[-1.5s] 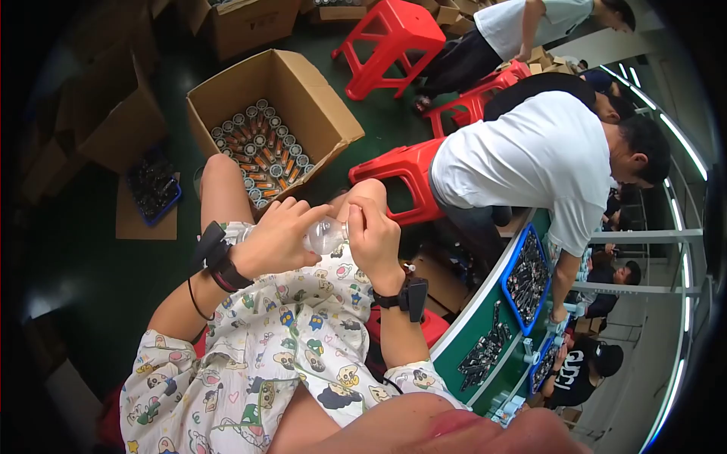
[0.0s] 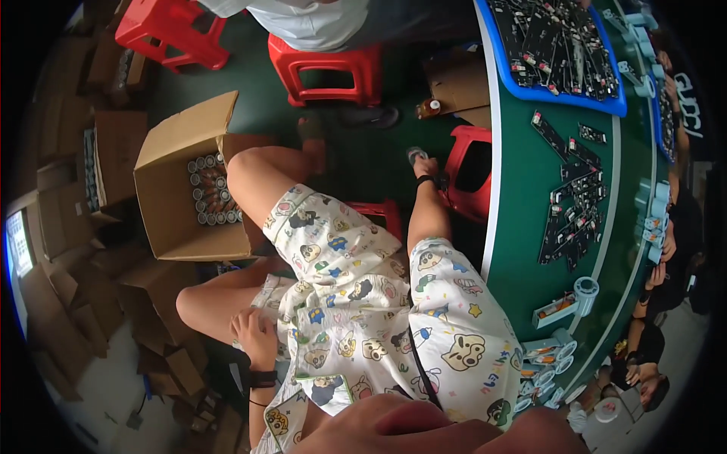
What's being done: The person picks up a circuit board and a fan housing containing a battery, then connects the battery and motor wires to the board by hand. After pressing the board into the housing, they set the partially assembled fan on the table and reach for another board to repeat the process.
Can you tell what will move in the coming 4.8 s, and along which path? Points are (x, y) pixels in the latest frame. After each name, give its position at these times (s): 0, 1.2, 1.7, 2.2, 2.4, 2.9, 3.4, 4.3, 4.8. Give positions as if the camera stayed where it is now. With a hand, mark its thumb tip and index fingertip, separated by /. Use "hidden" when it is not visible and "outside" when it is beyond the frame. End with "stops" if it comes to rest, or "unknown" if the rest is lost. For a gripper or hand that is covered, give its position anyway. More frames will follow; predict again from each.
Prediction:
clear plastic bottle: (417, 157) (409, 253) hidden hidden hidden hidden hidden hidden hidden
light blue fan housing with battery: (569, 303) (569, 303) (569, 303) (569, 303) (569, 303) (569, 303) (572, 300) (553, 306) (554, 310)
black circuit board: hidden hidden hidden hidden hidden (530, 254) (536, 284) (525, 287) (539, 289)
left hand: (260, 318)/(255, 309) (417, 367)/(438, 372) (388, 247)/(401, 234) (557, 239)/(583, 230) (564, 223)/(591, 209) (521, 261)/(532, 257) (532, 273)/(546, 277) (517, 296)/(533, 274) (531, 297)/(553, 283)
right hand: (415, 153)/(423, 160) (428, 251)/(438, 240) (480, 290)/(485, 290) (473, 290)/(479, 288) (483, 291)/(491, 290) (476, 295)/(478, 295) (536, 298)/(553, 299) (522, 312)/(537, 311) (537, 307)/(545, 306)

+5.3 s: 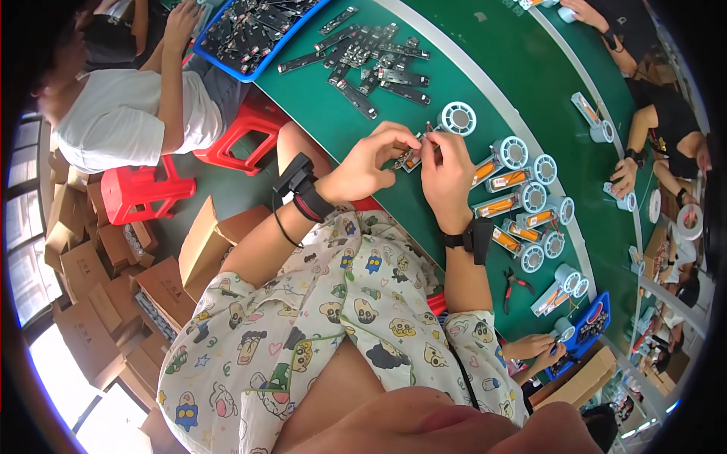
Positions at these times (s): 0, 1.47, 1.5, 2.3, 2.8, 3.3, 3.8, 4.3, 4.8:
light blue fan housing with battery: (443, 129) (447, 142) (446, 141) (433, 155) (434, 156) (433, 158) (428, 160) (430, 160) (434, 157)
black circuit board: (407, 148) (416, 146) (414, 147) (402, 158) (403, 157) (399, 162) (387, 157) (397, 164) (406, 165)
left hand: (408, 171)/(417, 149) (414, 156)/(426, 137) (414, 158)/(425, 139) (403, 168)/(415, 150) (403, 168)/(415, 149) (400, 168)/(411, 161) (400, 168)/(409, 146) (403, 174)/(416, 150) (415, 175)/(428, 153)
right hand: (426, 142)/(431, 136) (431, 151)/(435, 147) (430, 152)/(433, 147) (417, 160)/(421, 156) (416, 161)/(421, 157) (414, 167)/(420, 160) (438, 162)/(440, 155) (444, 161)/(447, 155) (434, 165)/(437, 156)

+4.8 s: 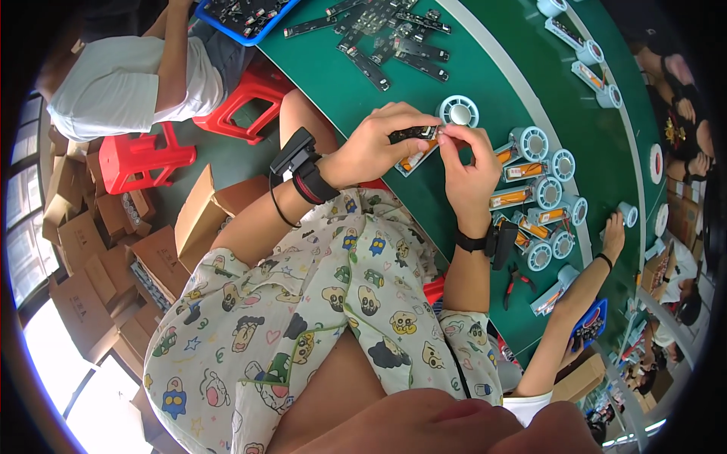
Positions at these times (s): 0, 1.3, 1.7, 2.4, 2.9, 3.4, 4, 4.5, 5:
left hand: (422, 146)/(438, 123) (414, 152)/(432, 129) (420, 157)/(436, 135) (412, 154)/(439, 146) (409, 152)/(431, 137) (420, 150)/(435, 128) (422, 149)/(444, 134) (415, 144)/(436, 138) (407, 150)/(433, 144)
right hand: (443, 137)/(448, 127) (430, 144)/(441, 133) (443, 136)/(444, 123) (444, 150)/(439, 136) (439, 142)/(445, 136) (445, 142)/(445, 134) (443, 143)/(443, 125) (435, 146)/(440, 125) (429, 150)/(441, 135)

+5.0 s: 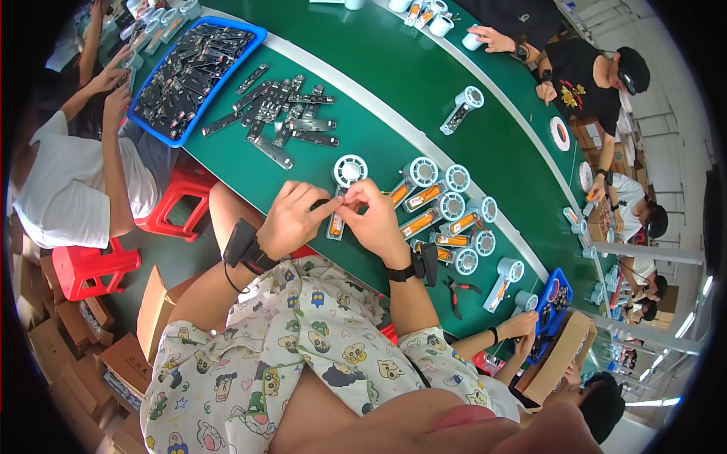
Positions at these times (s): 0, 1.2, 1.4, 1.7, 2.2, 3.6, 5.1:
light blue fan housing with battery: (345, 188) (357, 177) (354, 174) (347, 179) (354, 155) (477, 95) (326, 169)
black circuit board: (324, 203) (338, 192) (336, 189) (331, 193) (337, 181) hidden (339, 208)
left hand: (320, 212)/(338, 199) (348, 198)/(342, 189) (346, 196)/(342, 186) (339, 199)/(336, 189) (343, 189)/(341, 183) (413, 178)/(408, 177) (342, 200)/(338, 191)
right hand: (338, 206)/(343, 190) (355, 193)/(356, 186) (355, 189)/(356, 185) (348, 193)/(351, 191) (351, 188)/(354, 181) (446, 151)/(451, 146) (362, 208)/(363, 199)

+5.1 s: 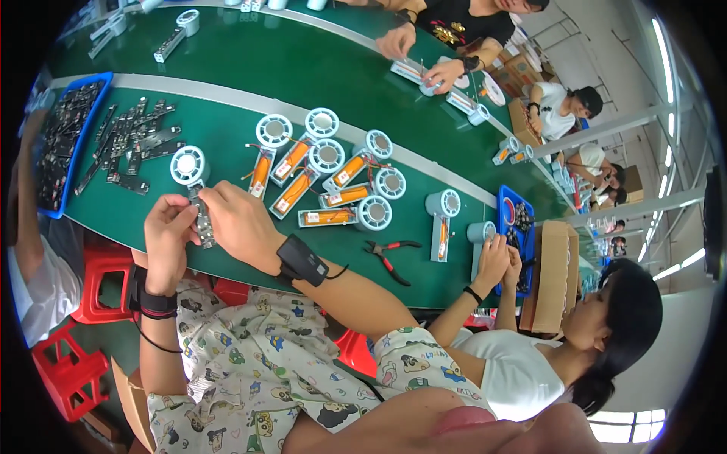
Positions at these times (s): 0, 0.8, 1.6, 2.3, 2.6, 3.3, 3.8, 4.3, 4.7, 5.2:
light blue fan housing with battery: (193, 185) (198, 184) (227, 177) (297, 55) (310, 49) (310, 49) (310, 49) hidden hidden hidden
black circuit board: (202, 218) (204, 205) (219, 202) (282, 56) (263, 57) (212, 64) (212, 64) hidden hidden hidden
light blue fan housing with battery: (267, 153) (267, 153) (267, 153) (273, 153) (282, 162) (295, 151) (292, 144) (248, 127) (267, 140) (267, 147)
black circuit board: hidden hidden hidden hidden hidden hidden (165, 125) (239, 128) (236, 121) (230, 127)
left hand: (192, 205)/(187, 198) (203, 212)/(194, 196) (218, 214)/(205, 183) (276, 61)/(282, 48) (287, 69)/(293, 45) (291, 216)/(304, 200) (262, 194)/(276, 176) (238, 128)/(237, 97) (237, 131)/(245, 118) (234, 134)/(246, 120)
right hand: (211, 205)/(206, 193) (213, 207)/(210, 195) (233, 192)/(226, 186) (266, 152)/(272, 129) (272, 156)/(283, 126) (254, 89)/(250, 75) (178, 127)/(180, 114) (254, 114)/(266, 99) (243, 155)/(243, 133) (241, 151)/(242, 138)

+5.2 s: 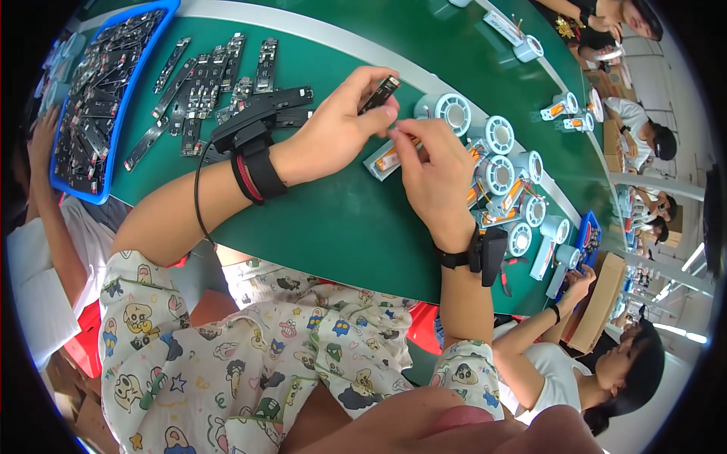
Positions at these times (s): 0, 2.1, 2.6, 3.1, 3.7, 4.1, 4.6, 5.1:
black circuit board: (379, 95) (398, 118) (397, 127) (392, 113) (396, 125) (398, 124) (408, 131) (400, 131)
left hand: (390, 109)/(401, 91) (393, 122)/(411, 115) (390, 133)/(409, 126) (388, 127)/(401, 114) (402, 135)/(417, 112) (402, 142)/(426, 116) stops
right hand: (395, 133)/(402, 118) (411, 128)/(420, 126) (410, 136)/(423, 132) (413, 137)/(423, 132) (430, 132)/(434, 115) (435, 136)/(438, 119) (439, 138)/(445, 125) (435, 137)/(442, 124)

